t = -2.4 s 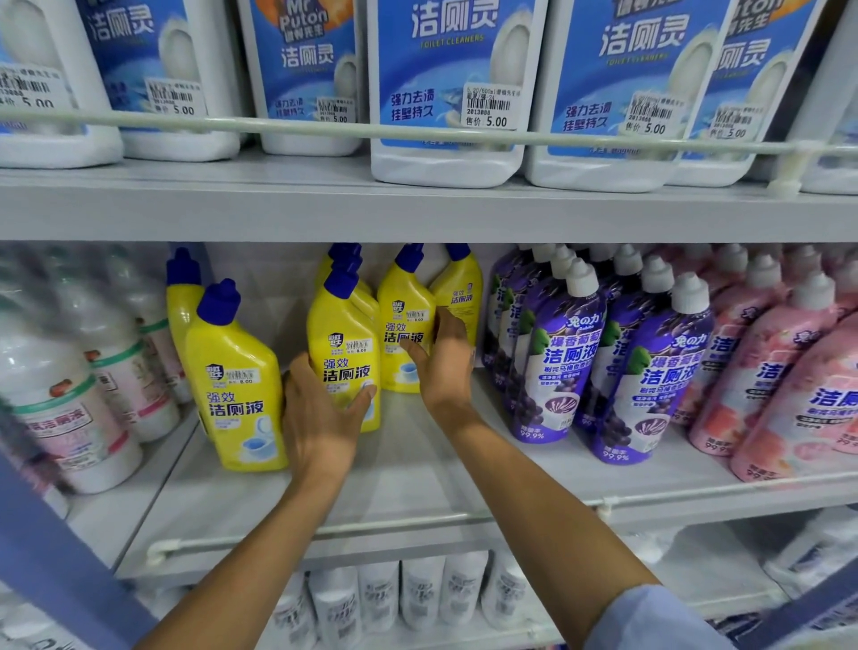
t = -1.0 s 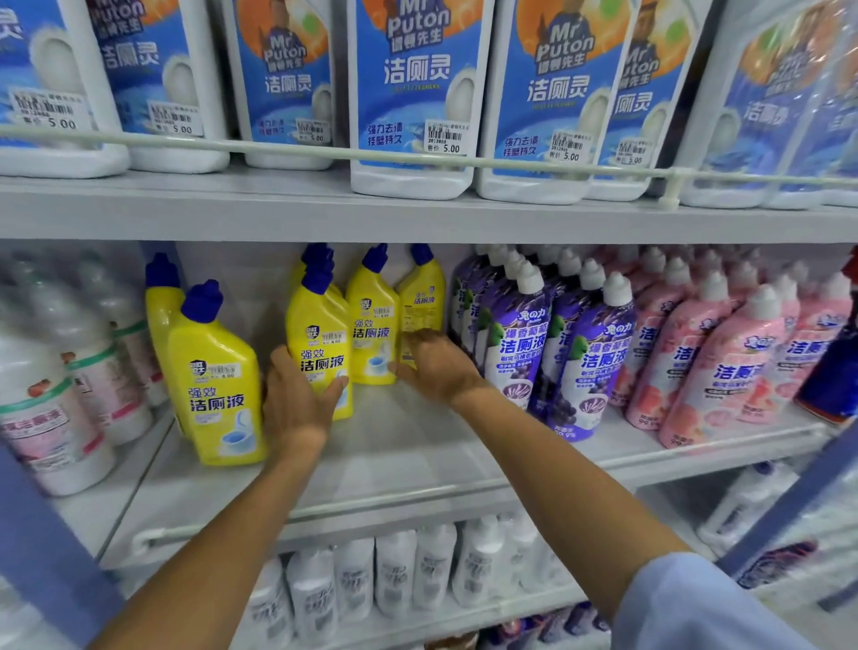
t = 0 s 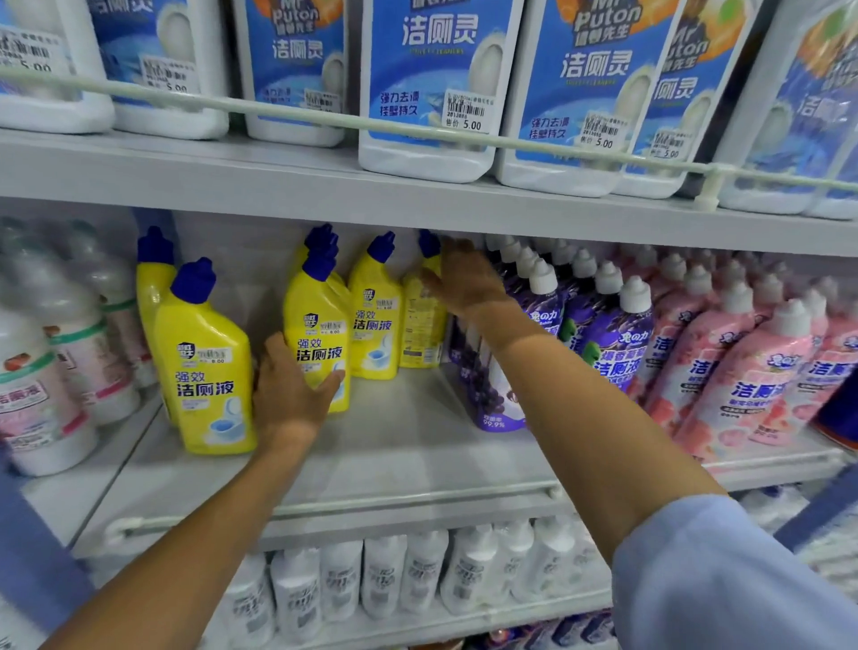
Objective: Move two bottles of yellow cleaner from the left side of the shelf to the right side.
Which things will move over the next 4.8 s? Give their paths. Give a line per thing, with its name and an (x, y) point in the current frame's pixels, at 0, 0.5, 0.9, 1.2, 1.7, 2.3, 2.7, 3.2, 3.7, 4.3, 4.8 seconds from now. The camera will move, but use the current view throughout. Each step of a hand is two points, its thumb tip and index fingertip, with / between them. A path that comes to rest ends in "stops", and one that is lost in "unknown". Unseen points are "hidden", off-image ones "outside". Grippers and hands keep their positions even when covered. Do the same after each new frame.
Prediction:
yellow cleaner bottle with blue cap: (422, 311) (423, 312) (430, 323) (439, 352) (440, 354) (432, 369) (412, 373) (400, 371) (389, 374) stops
yellow cleaner bottle with blue cap: (206, 369) (206, 369) (206, 369) (206, 369) (206, 369) (206, 369) (213, 378) (242, 376) (294, 381) stops
left hand: (343, 372)/(292, 354) (343, 371)/(293, 351) (341, 372)/(292, 356) (340, 374)/(293, 357) (337, 398)/(295, 362) (252, 429)/(220, 396) (213, 328)/(181, 300) (245, 305)/(216, 300) (306, 313)/(271, 296) (307, 313)/(269, 295) (315, 329)/(272, 299)
right hand: (420, 273)/(441, 251) (422, 265)/(440, 244) (437, 263)/(454, 264) (446, 286)/(467, 297) (441, 295)/(464, 298) (435, 305)/(455, 311) (413, 306)/(427, 298) (394, 304)/(414, 306) (389, 309)/(407, 324) (369, 326)/(387, 315) (380, 337)/(386, 345)

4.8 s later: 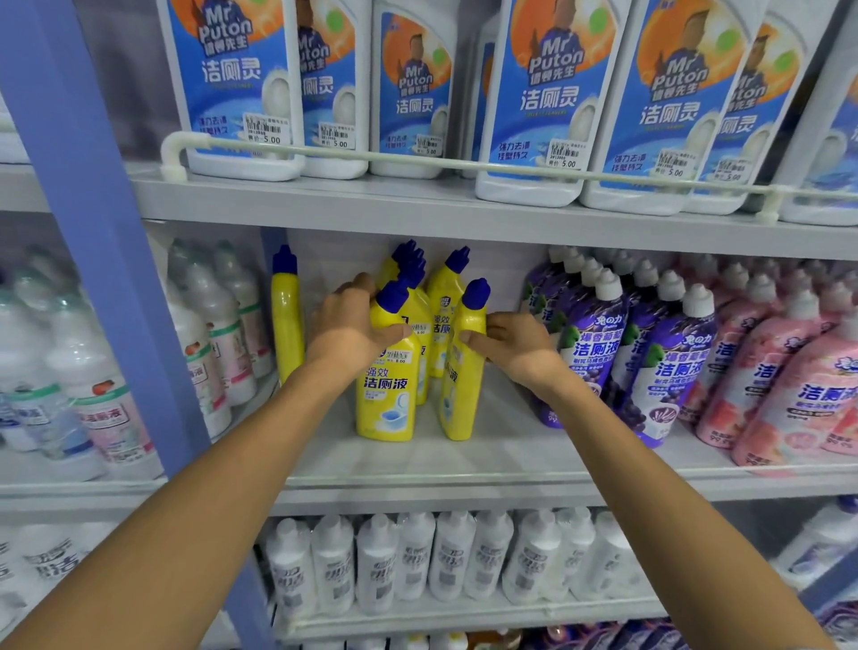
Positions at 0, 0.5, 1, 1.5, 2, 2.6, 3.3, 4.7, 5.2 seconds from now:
yellow cleaner bottle with blue cap: (464, 369) (466, 367) (465, 356) (461, 334) (457, 330) (458, 330) (458, 329) (463, 300) (463, 300)
yellow cleaner bottle with blue cap: (287, 324) (287, 324) (287, 324) (287, 324) (287, 324) (287, 324) (287, 324) (292, 346) (293, 337)
left hand: (412, 327)/(376, 302) (412, 331)/(378, 307) (409, 340)/(380, 311) (410, 345)/(377, 313) (418, 340)/(383, 312) (417, 341)/(381, 311) (419, 340)/(383, 312) (321, 305)/(282, 268) (305, 297)/(275, 287)
right hand: (463, 336)/(468, 342) (471, 347)/(470, 328) (472, 350)/(481, 340) (472, 331)/(475, 316) (466, 330)/(469, 313) (467, 325)/(472, 313) (469, 329)/(479, 318) (396, 347)/(416, 317) (395, 345)/(414, 334)

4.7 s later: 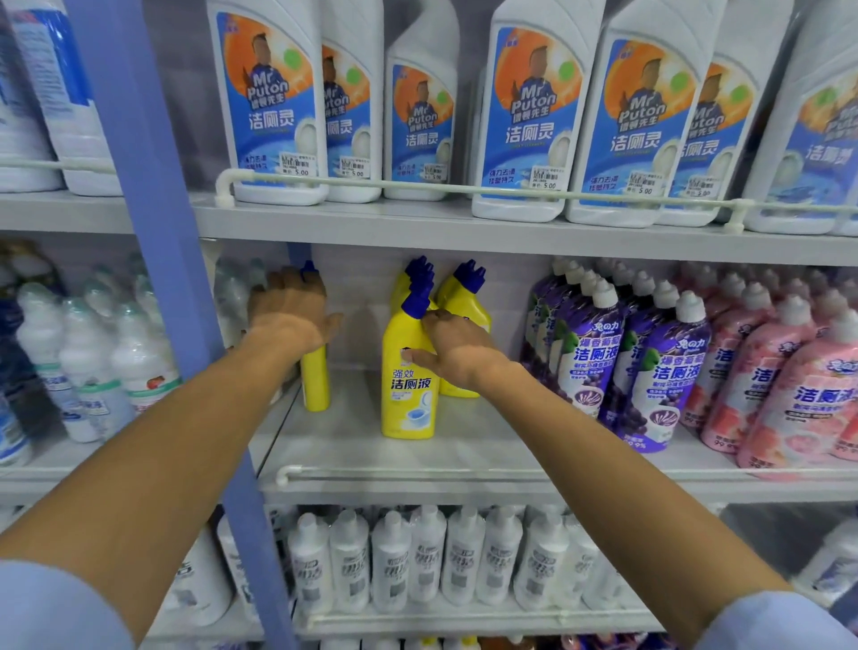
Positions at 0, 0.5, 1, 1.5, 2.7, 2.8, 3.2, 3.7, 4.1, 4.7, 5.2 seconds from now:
yellow cleaner bottle with blue cap: (410, 373) (409, 370) (437, 373) (473, 373) (471, 354) (469, 354) stops
yellow cleaner bottle with blue cap: (314, 348) (314, 343) (349, 355) (387, 370) (408, 358) stops
left hand: (340, 313)/(305, 281) (325, 308)/(299, 299) (349, 326)/(339, 317) (387, 348)/(393, 322) (400, 359)/(392, 346) (400, 360)/(392, 347) (409, 364)/(399, 347) (410, 367)/(397, 349) (412, 378)/(400, 357) (405, 378)/(396, 356) (414, 380)/(398, 366)
right hand: (405, 351)/(425, 325) (405, 349)/(422, 340) (437, 355)/(454, 347) (470, 363)/(482, 343) (471, 368)/(489, 356) (468, 367)/(485, 355) (466, 366)/(484, 358) (465, 366)/(481, 358) (465, 366)/(484, 362) (465, 364)/(484, 361) (478, 370)/(494, 365)

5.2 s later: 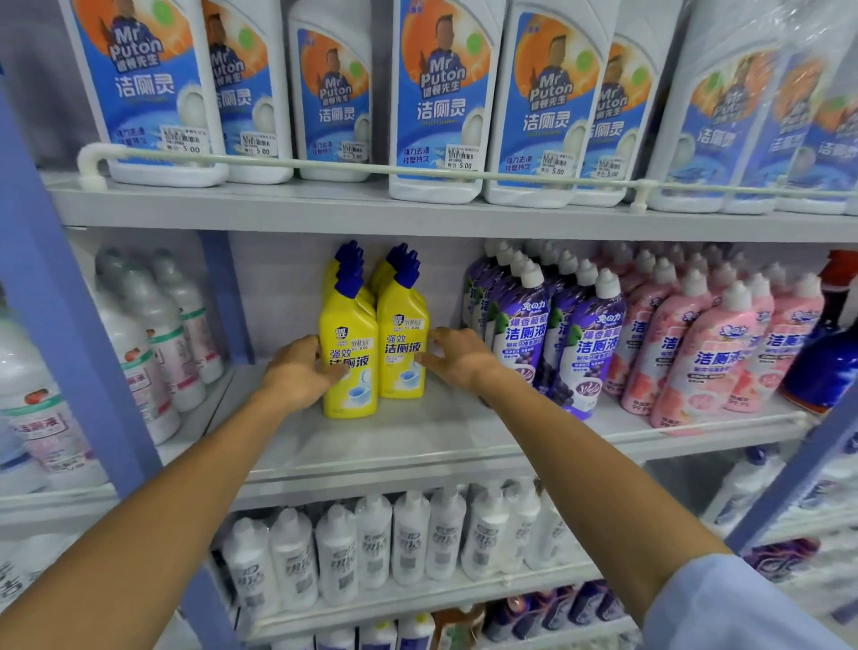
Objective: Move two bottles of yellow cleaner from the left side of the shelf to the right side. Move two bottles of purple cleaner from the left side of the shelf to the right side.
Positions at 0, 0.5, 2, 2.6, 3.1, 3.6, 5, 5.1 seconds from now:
purple cleaner bottle with white cap: (519, 332) (519, 332) (528, 343) (526, 338) (525, 338) (527, 339) (574, 336) (574, 336)
left hand: (350, 370)/(332, 356) (433, 436)/(396, 389) (547, 325)/(521, 293) (525, 319)/(517, 292) (522, 321)/(515, 291) (524, 330)/(511, 290) (768, 355)/(712, 317) (759, 347)/(714, 319)
right hand: (416, 355)/(433, 349) (473, 429)/(474, 389) (608, 330)/(620, 284) (595, 330)/(610, 284) (595, 334)/(611, 284) (611, 341)/(624, 286) (794, 343)/(773, 295) (778, 335)/(762, 299)

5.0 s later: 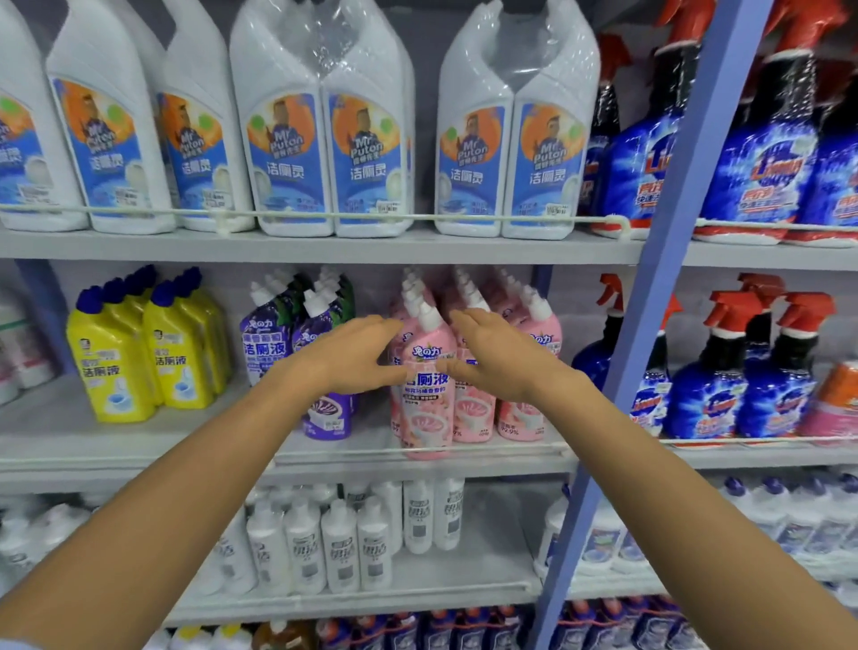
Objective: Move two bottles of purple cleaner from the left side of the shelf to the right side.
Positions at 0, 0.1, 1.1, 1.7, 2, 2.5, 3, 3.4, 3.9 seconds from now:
pink cleaner bottle with white cap: (428, 383) (427, 384) (416, 385) stops
left hand: (414, 374)/(395, 337) (418, 366)/(399, 339) (407, 364)/(402, 337) (399, 362)/(396, 332) (397, 365)/(394, 336) (405, 366)/(400, 335) stops
right hand: (439, 363)/(453, 317) (440, 356)/(454, 321) (419, 355)/(433, 318) (412, 354)/(429, 320) (413, 357)/(429, 324) (418, 356)/(434, 321) (421, 356)/(436, 321) (420, 357)/(435, 323) (420, 358)/(434, 341)

